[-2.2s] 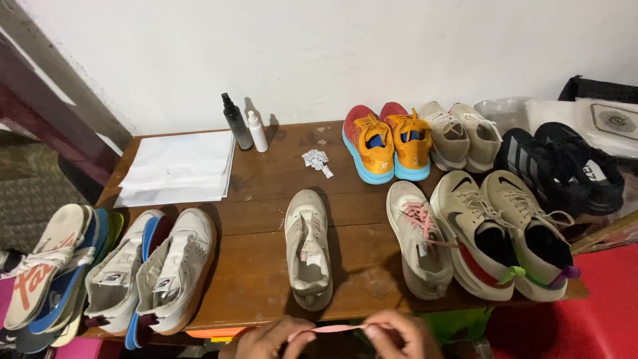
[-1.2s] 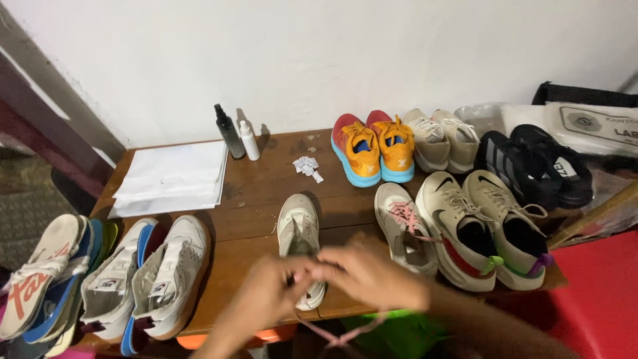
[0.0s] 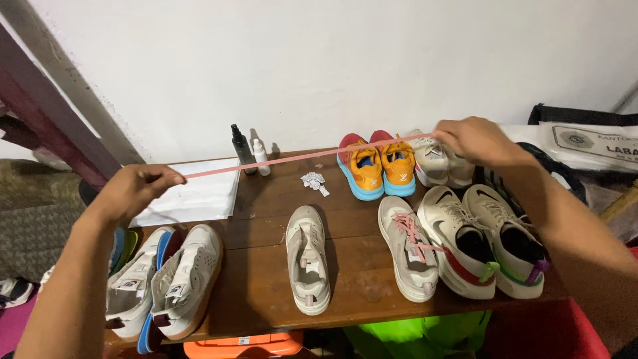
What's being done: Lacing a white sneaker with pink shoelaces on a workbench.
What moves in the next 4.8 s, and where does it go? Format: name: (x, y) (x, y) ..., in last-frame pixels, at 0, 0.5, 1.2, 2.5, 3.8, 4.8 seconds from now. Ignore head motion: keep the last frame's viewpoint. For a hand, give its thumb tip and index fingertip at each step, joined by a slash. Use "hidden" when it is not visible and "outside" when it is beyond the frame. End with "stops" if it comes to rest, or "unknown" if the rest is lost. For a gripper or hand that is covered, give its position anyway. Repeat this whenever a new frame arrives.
pink shoelace: (309, 156) (305, 154) (287, 167) (294, 224) (319, 223) (298, 148)
left hand: (179, 178)/(183, 186) (99, 189)/(107, 192) unknown
right hand: (434, 134)/(441, 148) (501, 126)/(509, 130) (552, 121)/(558, 128) (541, 95)/(530, 98) (305, 125)/(292, 128) (310, 148)/(314, 173)

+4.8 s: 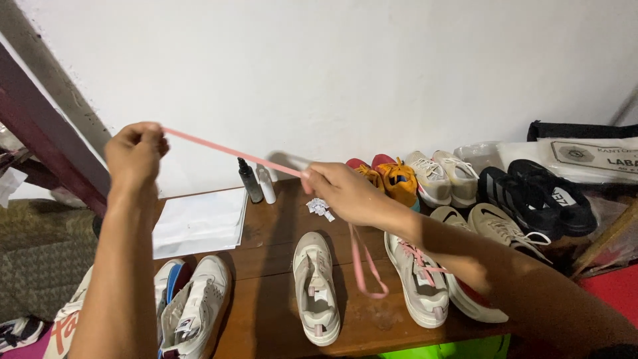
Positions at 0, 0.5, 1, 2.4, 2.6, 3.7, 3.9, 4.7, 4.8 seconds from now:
pink shoelace: (297, 174) (230, 194) (256, 191) (372, 320) (381, 335) (358, 315) (345, 271) (351, 216) (350, 215)
left hand: (156, 128)/(161, 128) (80, 179)/(84, 186) (101, 187)/(103, 193) (265, 270)/(270, 269) (282, 289)/(286, 285) (277, 282)/(281, 278) (272, 241)/(273, 238) (305, 234)/(310, 233) (309, 233)/(313, 235)
right hand: (307, 173)/(312, 196) (362, 202)/(371, 222) (405, 197)/(404, 212) (501, 333)/(495, 328) (500, 347)/(493, 332) (414, 230)/(410, 232) (394, 179)/(389, 177) (313, 231)/(310, 231) (314, 235)/(313, 231)

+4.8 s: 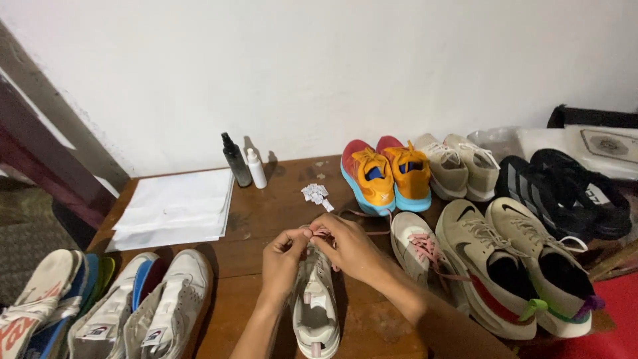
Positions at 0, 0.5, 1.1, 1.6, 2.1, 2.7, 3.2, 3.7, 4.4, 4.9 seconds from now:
pink shoelace: (359, 215) (350, 213) (344, 218) (336, 233) (337, 233) (336, 237) (362, 265) (364, 265) (380, 225) (377, 226)
off-white sneaker with pink heel tab: (315, 299) (315, 299) (315, 299) (310, 282) (311, 288) (313, 288) (322, 265) (321, 248) (301, 246) (293, 256)
left hand: (307, 235)/(312, 238) (315, 238)/(321, 236) (316, 241)/(313, 236) (338, 281)/(311, 270) (337, 275)/(324, 266) (297, 254)/(305, 248) (308, 261)/(326, 240) (313, 251)/(334, 243) (315, 250)/(318, 235) (317, 251)/(313, 238)
right hand: (314, 240)/(313, 235) (338, 233)/(332, 235) (322, 245)/(317, 241) (347, 233)/(345, 232) (346, 235)/(343, 233) (345, 234)/(341, 231) (354, 230)/(350, 228) (355, 228)/(352, 227) (341, 242)/(340, 235) (340, 242)/(331, 233)

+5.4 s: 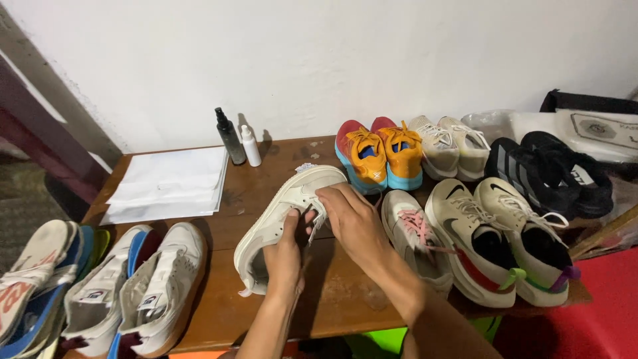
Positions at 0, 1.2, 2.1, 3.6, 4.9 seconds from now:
pink shoelace: hidden (340, 230) (340, 237) (345, 246) (321, 221)
off-white sneaker with pink heel tab: (284, 224) (291, 214) (290, 211) (300, 224) (292, 210)
left hand: (295, 206)/(297, 209) (312, 196)/(314, 202) (312, 198)/(309, 204) (326, 214)/(327, 211) (309, 209)/(319, 208)
right hand: (324, 196)/(317, 192) (322, 183)/(321, 181) (333, 192)/(328, 192) (331, 203)/(329, 200) (330, 201)/(332, 202)

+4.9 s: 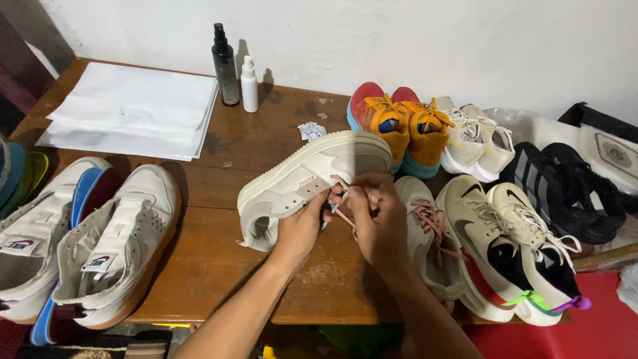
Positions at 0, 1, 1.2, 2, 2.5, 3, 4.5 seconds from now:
off-white sneaker with pink heel tab: (304, 184) (316, 190) (309, 193) (308, 188) stops
left hand: (326, 188)/(337, 188) (331, 194)/(336, 187) (331, 194)/(336, 184) (329, 200)/(332, 205) (328, 200)/(345, 182) (340, 194)/(346, 189) (337, 184)/(333, 183)
right hand: (359, 187)/(358, 186) (346, 198)/(355, 194) (363, 187)/(352, 191) (354, 195)/(349, 195) (362, 192)/(355, 188) (357, 197)/(350, 193) (353, 197)/(351, 195)

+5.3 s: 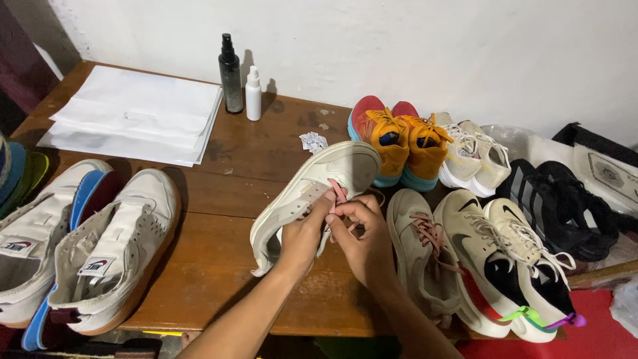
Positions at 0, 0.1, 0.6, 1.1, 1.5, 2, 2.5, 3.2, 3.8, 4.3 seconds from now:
pink shoelace: (337, 199) (333, 201) (326, 203) (331, 209) (335, 211) (323, 202) (324, 206) (344, 199) (341, 199) (338, 208)
off-white sneaker with pink heel tab: (309, 199) (306, 199) (299, 196) (301, 198) (299, 197) (286, 183) (292, 193) (306, 209) stops
left hand: (334, 193)/(333, 193) (327, 187)/(330, 191) (321, 181)/(324, 184) (329, 187)/(327, 193) (318, 186)/(319, 190) (292, 177)/(305, 175) (307, 187)/(321, 191) (335, 206)/(336, 194) (331, 202)/(338, 205) (327, 197)/(334, 199)
right hand: (326, 218)/(331, 217) (330, 217)/(332, 223) (322, 234)/(322, 242) (327, 249)/(325, 254) (320, 256)/(318, 261) (299, 258)/(302, 255) (303, 249)/(312, 265) (333, 224)/(326, 215) (331, 226)/(328, 212) (341, 213)/(333, 222)

